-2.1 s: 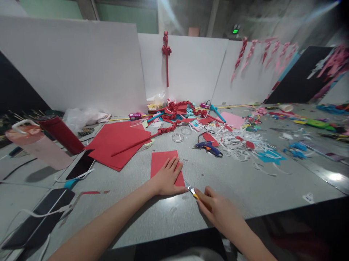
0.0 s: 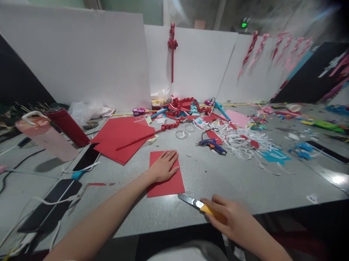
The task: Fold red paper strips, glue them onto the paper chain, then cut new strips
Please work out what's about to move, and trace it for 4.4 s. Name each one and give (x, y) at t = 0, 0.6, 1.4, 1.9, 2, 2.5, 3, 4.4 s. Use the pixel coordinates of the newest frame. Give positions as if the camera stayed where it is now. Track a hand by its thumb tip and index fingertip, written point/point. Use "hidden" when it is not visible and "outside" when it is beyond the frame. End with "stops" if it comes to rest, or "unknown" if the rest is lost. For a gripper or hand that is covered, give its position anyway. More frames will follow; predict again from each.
small folded red paper: (165, 173) (165, 173) (166, 172) (165, 172) (165, 172) (165, 172) (163, 176) (149, 171)
yellow utility knife: (204, 208) (207, 206) (209, 199) (199, 189) (198, 187) (193, 179) (194, 170) (208, 170)
right hand: (209, 214)/(198, 204) (213, 211)/(203, 203) (212, 204)/(203, 194) (202, 193)/(196, 184) (201, 190)/(195, 182) (197, 183)/(192, 177) (197, 173)/(195, 170) (176, 176)/(175, 164)

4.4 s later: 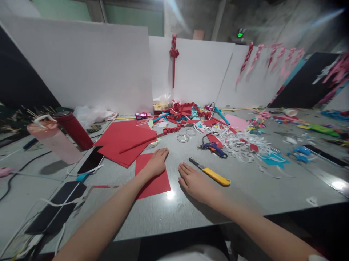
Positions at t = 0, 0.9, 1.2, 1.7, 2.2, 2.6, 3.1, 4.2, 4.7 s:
yellow utility knife: (210, 173) (187, 179) (188, 176) (186, 170) (194, 166) (199, 163) (203, 162) (197, 173) (200, 172)
right hand: (179, 178)/(177, 167) (191, 183)/(182, 175) (193, 180)/(182, 172) (189, 175)/(182, 168) (196, 170)/(191, 164) (199, 165)/(196, 161) (206, 167)/(200, 159) (202, 179)/(189, 173) (205, 178)/(192, 171)

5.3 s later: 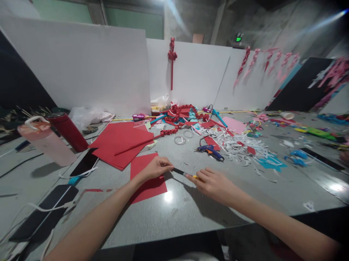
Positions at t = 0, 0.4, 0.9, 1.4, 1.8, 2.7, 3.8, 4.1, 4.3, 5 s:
small folded red paper: (147, 177) (147, 177) (152, 176) (164, 169) (164, 169) (162, 166) (164, 165) stops
yellow utility knife: (194, 178) (194, 170) (198, 163) (212, 171) (213, 176) (212, 181) (207, 184) (205, 187) (204, 189) (204, 192)
left hand: (174, 168)/(173, 172) (161, 150)/(161, 159) (169, 170)/(168, 157) (181, 184)/(180, 179) (177, 185)/(176, 186) (172, 182)/(179, 180) (173, 175)/(175, 169) (176, 178)/(177, 172) (176, 179)/(178, 173) (176, 181)/(178, 176)
right hand: (198, 184)/(186, 176) (198, 175)/(187, 167) (200, 167)/(194, 156) (214, 175)/(208, 166) (216, 181)/(210, 171) (216, 187)/(209, 177) (211, 190)/(205, 180) (209, 191)/(202, 182) (209, 195)/(201, 186) (207, 197)/(200, 191)

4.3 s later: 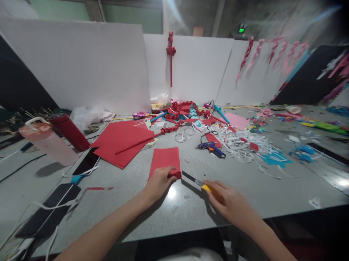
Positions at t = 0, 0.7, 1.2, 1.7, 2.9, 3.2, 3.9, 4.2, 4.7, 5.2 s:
small folded red paper: (165, 165) (165, 165) (166, 165) (166, 165) (166, 165) (166, 166) (166, 168) (166, 169) (165, 174) (164, 173)
yellow utility knife: (204, 187) (204, 190) (204, 192) (205, 194) (205, 197) (204, 197) (198, 193) (197, 191) (194, 191) (190, 185)
left hand: (176, 177)/(178, 171) (176, 179)/(178, 173) (176, 179)/(178, 175) (176, 179)/(178, 175) (176, 180)/(178, 176) (176, 182)/(178, 176) (178, 175)/(184, 167) (180, 172)/(184, 169) (179, 178)/(181, 162) (180, 181)/(181, 162)
right hand: (210, 192)/(201, 184) (207, 194)/(200, 189) (208, 197)/(201, 191) (208, 199)/(201, 193) (209, 202)/(201, 193) (209, 202)/(200, 194) (204, 198)/(195, 190) (201, 196)/(193, 189) (196, 192)/(189, 186) (192, 186)/(188, 181)

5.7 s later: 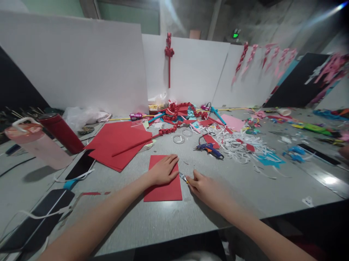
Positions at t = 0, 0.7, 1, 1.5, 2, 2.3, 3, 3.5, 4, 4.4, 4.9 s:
small folded red paper: (163, 177) (164, 177) (163, 177) (162, 174) (162, 174) (170, 156) (180, 147) (184, 143) (176, 147) (170, 151) (171, 154)
yellow utility knife: (189, 183) (185, 169) (181, 162) (195, 154) stops
left hand: (179, 172)/(180, 160) (178, 173)/(180, 159) (178, 173)/(178, 155) (176, 168)/(169, 168) (171, 164)/(172, 166) (161, 150)/(159, 143) (167, 150)/(167, 151) (169, 151)/(169, 153) (169, 153)/(167, 158) (166, 152)/(167, 154) (170, 153)/(169, 154)
right hand: (191, 184)/(188, 181) (186, 170)/(186, 169) (182, 160)/(183, 160) (180, 157)/(177, 151) (174, 161)/(176, 167) (183, 149)/(181, 153) (198, 141)/(202, 153) (199, 140)/(200, 150) (193, 147)/(189, 142) (180, 164)/(169, 160) (178, 170)/(168, 163)

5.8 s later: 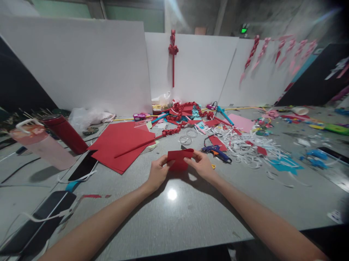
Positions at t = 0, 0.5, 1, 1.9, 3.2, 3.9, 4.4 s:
small folded red paper: (179, 160) (180, 163) (179, 164) (182, 163) (182, 150) (179, 147) (183, 152)
left hand: (175, 161)/(176, 157) (175, 162)/(177, 158) (175, 162)/(176, 158) (176, 162)/(177, 161) (177, 159)/(175, 163) (175, 159)/(173, 165) (179, 163)/(175, 170)
right hand: (184, 159)/(183, 155) (189, 154)/(186, 156) (189, 156)/(188, 160) (194, 150)/(193, 157) (185, 155)/(187, 162) (185, 157)/(186, 164) (190, 150)/(193, 158)

